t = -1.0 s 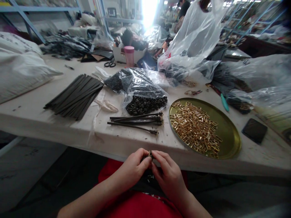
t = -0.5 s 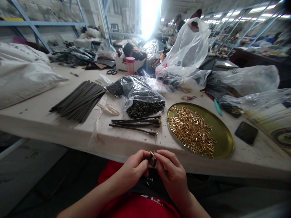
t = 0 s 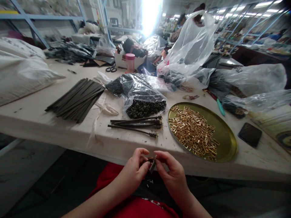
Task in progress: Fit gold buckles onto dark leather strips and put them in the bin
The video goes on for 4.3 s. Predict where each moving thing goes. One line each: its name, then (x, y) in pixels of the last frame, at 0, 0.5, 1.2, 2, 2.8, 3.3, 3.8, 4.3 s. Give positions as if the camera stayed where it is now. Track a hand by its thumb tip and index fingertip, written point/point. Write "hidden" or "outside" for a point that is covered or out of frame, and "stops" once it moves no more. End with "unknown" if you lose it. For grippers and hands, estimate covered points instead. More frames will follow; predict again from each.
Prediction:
dark leather strip: (151, 163) (149, 150) (145, 137) (151, 145) (149, 151) (150, 152) (151, 162) (152, 178)
gold buckle: (153, 163) hidden hidden hidden (149, 148) (153, 150) (159, 162) (154, 178)
small dark leather loop: hidden hidden (152, 110) (153, 143) hidden hidden hidden hidden
left hand: (151, 162)/(150, 156) (151, 150)/(152, 154) (147, 136)/(146, 143) (152, 146)/(153, 152) (150, 148)/(150, 136) (151, 148)/(145, 140) (151, 163)/(151, 167) (152, 175)/(151, 181)
right hand: (157, 161)/(155, 154) (154, 140)/(152, 140) (153, 112)/(153, 112) (155, 145)/(153, 146) (151, 147)/(147, 141) (151, 152)/(152, 151) (154, 163)/(155, 162) (156, 181)/(156, 178)

